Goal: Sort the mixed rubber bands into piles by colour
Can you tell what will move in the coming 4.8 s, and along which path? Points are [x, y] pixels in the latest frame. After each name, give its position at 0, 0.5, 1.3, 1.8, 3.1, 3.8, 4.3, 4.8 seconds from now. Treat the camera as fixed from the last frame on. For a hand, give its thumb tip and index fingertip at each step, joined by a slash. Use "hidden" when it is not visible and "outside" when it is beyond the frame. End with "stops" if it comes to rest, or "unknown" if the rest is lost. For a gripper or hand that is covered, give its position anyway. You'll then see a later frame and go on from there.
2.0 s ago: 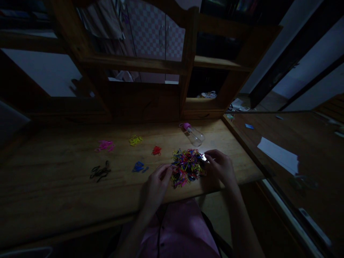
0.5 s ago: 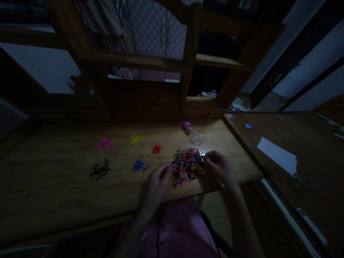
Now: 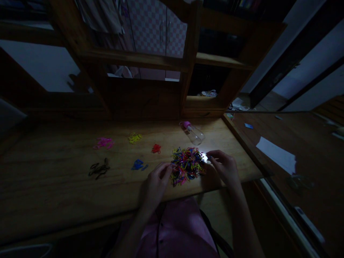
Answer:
small bunch of black rubber bands: hidden hidden hidden hidden [176, 170] [166, 167] [95, 167] [102, 166]
blue rubber band: hidden hidden hidden [204, 157] [183, 172] [189, 166] [172, 163] [144, 165]
left hand: [171, 167]/[175, 166] [171, 166]/[175, 167] [172, 167]/[175, 167] [174, 167]/[177, 167] [175, 173]/[180, 174] [161, 171]/[163, 172] [96, 174]/[96, 171] [109, 174]/[111, 170]
right hand: [210, 157]/[207, 156] [201, 160]/[198, 156] [208, 156]/[205, 154] [203, 158]/[201, 156] [188, 172]/[184, 169] [191, 167]/[190, 164] [176, 162]/[175, 160] [150, 166]/[143, 167]

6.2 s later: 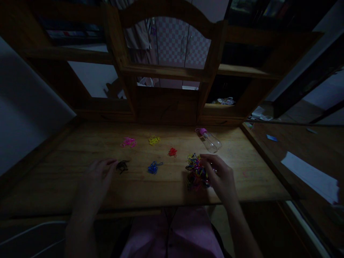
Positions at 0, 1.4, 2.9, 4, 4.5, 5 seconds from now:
left hand: [119, 164]/[118, 163] [185, 156]/[172, 147] [170, 169]/[175, 168] [125, 141]/[125, 139] [133, 145]/[138, 144] [179, 170]/[182, 170]
right hand: [206, 162]/[201, 157] [230, 175]/[226, 172] [226, 177]/[221, 173] [225, 177]/[221, 174] [226, 178]/[222, 174] [216, 184]/[210, 180]

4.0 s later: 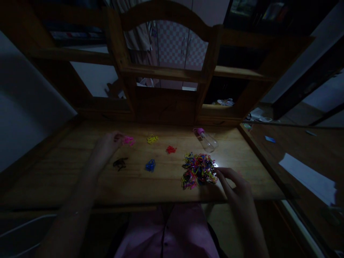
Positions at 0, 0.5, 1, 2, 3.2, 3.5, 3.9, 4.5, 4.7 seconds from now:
left hand: [124, 139]/[124, 137] [132, 143]/[137, 143] [174, 167]/[178, 167] [186, 174]/[185, 174] [185, 176]/[185, 177] stops
right hand: [219, 175]/[215, 172] [220, 175]/[216, 171] [210, 182]/[205, 177] [202, 179]/[199, 177] [222, 170]/[219, 169] [221, 164]/[217, 163] [216, 163]/[217, 164] [222, 180]/[217, 178] [219, 178]/[217, 178]

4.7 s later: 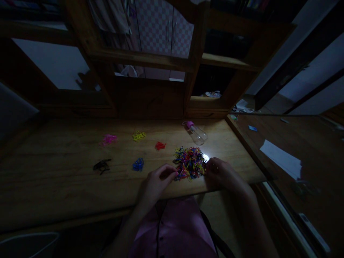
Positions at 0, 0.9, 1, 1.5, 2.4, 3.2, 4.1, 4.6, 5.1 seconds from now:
small bunch of pink rubber bands: hidden [185, 167] [185, 167] [184, 163] [107, 139] [112, 138] hidden hidden hidden
left hand: [177, 173]/[176, 173] [185, 169]/[186, 164] [184, 168]/[186, 164] [187, 170]/[184, 159] [109, 140]/[110, 137] [114, 135]/[115, 138] [173, 175]/[172, 176] [171, 172]/[170, 173] [173, 174]/[173, 175]
right hand: [210, 170]/[208, 170] [188, 169]/[190, 169] [189, 168]/[190, 168] [191, 168]/[184, 161] [204, 168]/[198, 160] [211, 167]/[206, 162] [196, 175]/[193, 171] [191, 173]/[190, 174] [197, 171]/[193, 168]

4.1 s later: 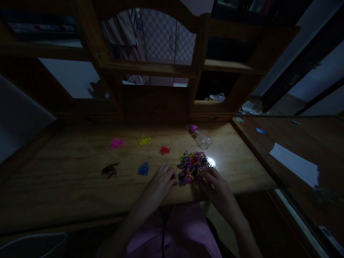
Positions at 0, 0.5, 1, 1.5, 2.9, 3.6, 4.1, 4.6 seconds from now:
small bunch of yellow rubber bands: hidden hidden hidden [198, 173] [179, 178] [154, 154] [142, 141] [142, 141]
left hand: [178, 180]/[176, 181] [175, 177]/[174, 178] [177, 180]/[177, 181] [177, 180]/[177, 181] [176, 174]/[182, 171] [153, 153]/[156, 149] unknown
right hand: [201, 181]/[197, 177] [196, 178]/[194, 179] [201, 176]/[198, 173] [199, 181]/[195, 181] [196, 176]/[192, 169] [207, 177]/[204, 174] [212, 180]/[209, 176] [214, 180]/[209, 174]

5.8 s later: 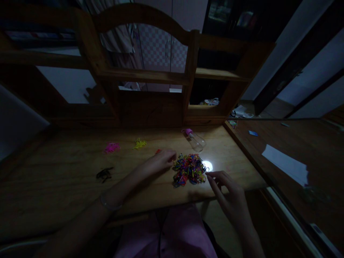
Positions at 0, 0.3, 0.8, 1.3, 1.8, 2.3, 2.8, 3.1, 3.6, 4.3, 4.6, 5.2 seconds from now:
yellow rubber band: [174, 161] [161, 151] [134, 140] hidden hidden hidden hidden hidden hidden hidden hidden hidden
small bunch of red rubber bands: hidden hidden hidden hidden hidden hidden [188, 159] [192, 158] [191, 163] [181, 170] [178, 168] [177, 173]
left hand: [172, 162]/[175, 162] [159, 153]/[161, 150] [135, 142]/[135, 138] [144, 141]/[144, 141] [171, 182]/[176, 183] [167, 182]/[173, 184] [167, 182]/[173, 184] [167, 183]/[173, 184] [172, 175]/[174, 174] [178, 171]/[180, 167] [174, 169]/[178, 165] [174, 173]/[180, 167]
right hand: [212, 181]/[206, 175] [212, 181]/[206, 175] [210, 181]/[205, 176] [208, 180]/[203, 175] [199, 169]/[194, 167] [191, 166]/[184, 161] [191, 162]/[189, 162] [193, 159]/[194, 159] [191, 162]/[192, 162] [184, 170]/[179, 169] [186, 170]/[180, 166] [190, 165]/[189, 163]

